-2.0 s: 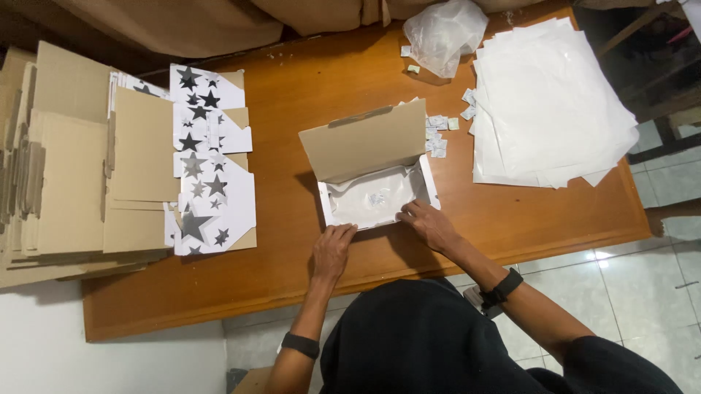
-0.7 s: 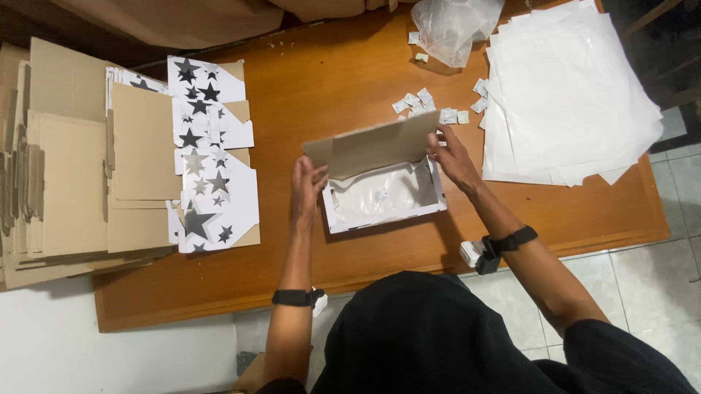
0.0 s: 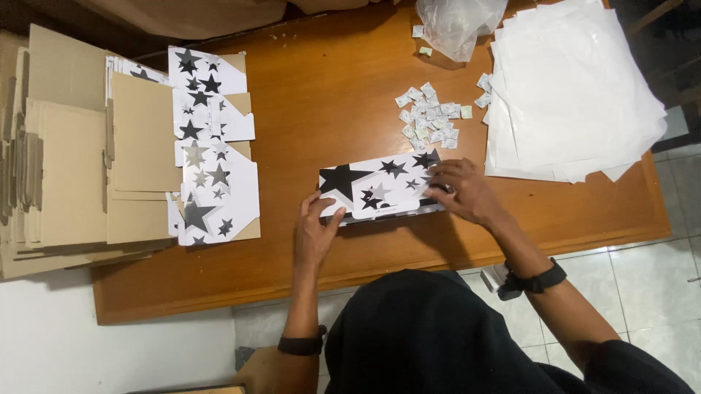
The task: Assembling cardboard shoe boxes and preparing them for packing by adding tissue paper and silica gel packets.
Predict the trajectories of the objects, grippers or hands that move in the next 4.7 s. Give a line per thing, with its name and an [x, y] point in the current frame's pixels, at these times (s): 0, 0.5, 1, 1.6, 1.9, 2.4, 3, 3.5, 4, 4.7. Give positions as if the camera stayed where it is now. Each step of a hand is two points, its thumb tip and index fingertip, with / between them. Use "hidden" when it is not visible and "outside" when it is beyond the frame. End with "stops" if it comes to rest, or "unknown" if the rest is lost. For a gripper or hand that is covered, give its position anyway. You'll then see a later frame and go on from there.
star-patterned shoe box lined with tissue paper: [382, 189] [385, 184] [387, 182] [391, 180] [390, 180] [387, 177] [387, 182] [385, 183] [381, 196] [443, 222]
left hand: [343, 212]/[334, 204] [372, 219]/[374, 209] [370, 220]/[377, 213] [380, 219]/[381, 213] [384, 217]/[383, 213] [381, 216]/[381, 210] [383, 217]/[381, 214] [381, 217]/[378, 215] [395, 238]/[384, 233] [503, 256]/[461, 254]
right hand: [430, 191]/[431, 182] [407, 213]/[400, 202] [411, 214]/[399, 210] [415, 223]/[393, 210] [413, 222]/[394, 210] [404, 219]/[392, 208] [406, 220]/[393, 210] [403, 224]/[392, 207] [448, 174]/[449, 148] [508, 210]/[493, 182]

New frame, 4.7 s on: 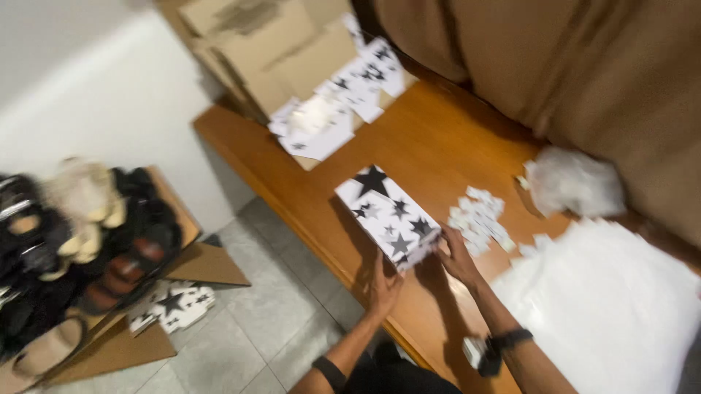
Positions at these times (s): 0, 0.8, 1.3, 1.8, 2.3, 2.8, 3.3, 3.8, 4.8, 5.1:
star-patterned shoe box lined with tissue paper: [388, 219] outside outside hidden hidden hidden hidden hidden hidden hidden
left hand: [403, 275]/[379, 250] outside outside unknown
right hand: [432, 247]/[439, 223] outside/[277, 358] outside outside unknown

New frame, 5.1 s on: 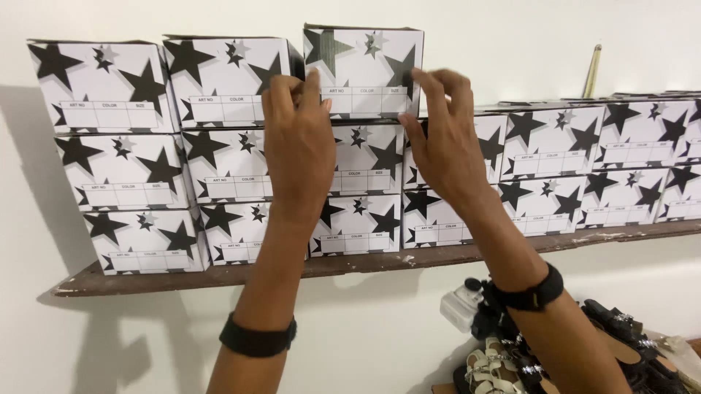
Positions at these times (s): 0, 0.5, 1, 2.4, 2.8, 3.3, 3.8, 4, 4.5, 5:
star-patterned shoe box lined with tissue paper: [363, 73] [360, 78] [361, 100] hidden hidden hidden hidden hidden hidden hidden
left hand: [327, 102]/[311, 68] [363, 151]/[347, 110] [359, 190]/[341, 150] outside outside outside outside outside outside outside
right hand: [399, 116]/[417, 68] [388, 153]/[394, 115] [396, 193]/[416, 143] outside unknown

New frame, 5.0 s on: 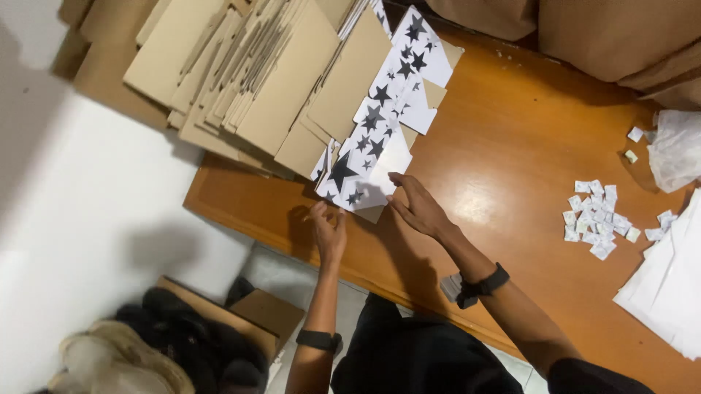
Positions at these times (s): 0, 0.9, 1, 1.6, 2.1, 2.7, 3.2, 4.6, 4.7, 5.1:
star-patterned fold-up cardboard shoe box: [372, 107] [380, 104] [392, 98] [508, 138] [525, 130] [519, 197] [496, 192] [430, 209] [428, 209] [426, 203]
left hand: [342, 209]/[324, 200] [377, 193]/[373, 186] [406, 193]/[401, 185] [501, 240]/[535, 211] [546, 216]/[520, 230] [648, 282]/[631, 235] [506, 188]/[506, 171] [421, 244]/[420, 219] [428, 238]/[428, 210] [436, 234]/[428, 197]
right hand: [389, 198]/[393, 175] [391, 218]/[398, 173] [420, 204]/[424, 168] [607, 229]/[602, 216] [553, 315]/[652, 225] [569, 293]/[633, 231] [700, 243]/[682, 219] [544, 244]/[530, 248] [544, 252]/[537, 234] [496, 273]/[512, 237]

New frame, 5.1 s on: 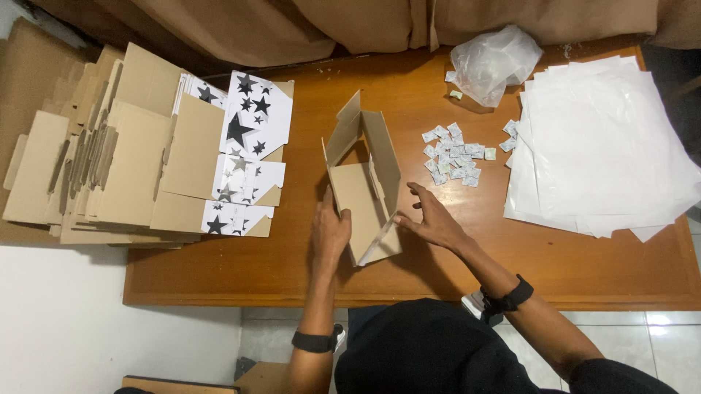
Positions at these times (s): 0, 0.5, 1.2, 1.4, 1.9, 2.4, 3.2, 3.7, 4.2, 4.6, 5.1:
star-patterned fold-up cardboard shoe box: [364, 186] [369, 197] [371, 203] [372, 206] [374, 204] [368, 210] [367, 210] [370, 210] [373, 214] stops
left hand: [344, 210]/[329, 185] [353, 213]/[335, 187] [380, 220]/[358, 191] [382, 224]/[360, 194] [379, 220]/[358, 192] [379, 227]/[358, 199] [378, 226]/[359, 199] [380, 226]/[361, 197] [378, 227]/[353, 199] [369, 206]/[336, 189] [366, 206]/[343, 198]
right hand: [396, 220]/[410, 186] [396, 256]/[405, 245] [395, 236]/[393, 210] [391, 234]/[385, 195] [384, 239]/[381, 208] [397, 258]/[392, 234] [384, 237]/[393, 229] [385, 237]/[394, 225] [381, 234]/[389, 207] [373, 171]/[371, 145] [373, 184]/[355, 184]

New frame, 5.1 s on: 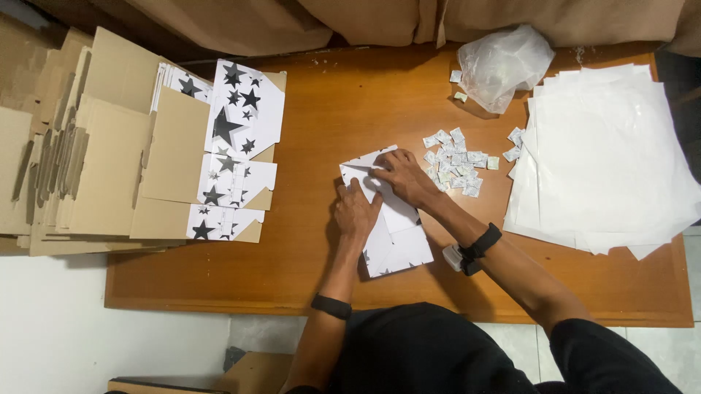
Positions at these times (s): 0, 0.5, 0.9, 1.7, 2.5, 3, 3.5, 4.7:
star-patterned fold-up cardboard shoe box: [384, 211] [387, 213] [385, 214] [393, 205] [424, 177] [461, 185] [489, 218] [460, 232]
left hand: [380, 196]/[355, 186] [381, 196]/[357, 184] [379, 198]/[355, 185] [375, 184]/[359, 173] [410, 129]/[394, 108] [394, 171]/[381, 145] [421, 247]/[408, 187] [380, 207]/[388, 183]
right hand: [390, 174]/[370, 172] [399, 188]/[378, 178] [400, 185]/[401, 175] [414, 189]/[426, 154] [472, 205]/[460, 215] [505, 238]/[552, 214] [525, 270]/[583, 247] [542, 231]/[555, 207]

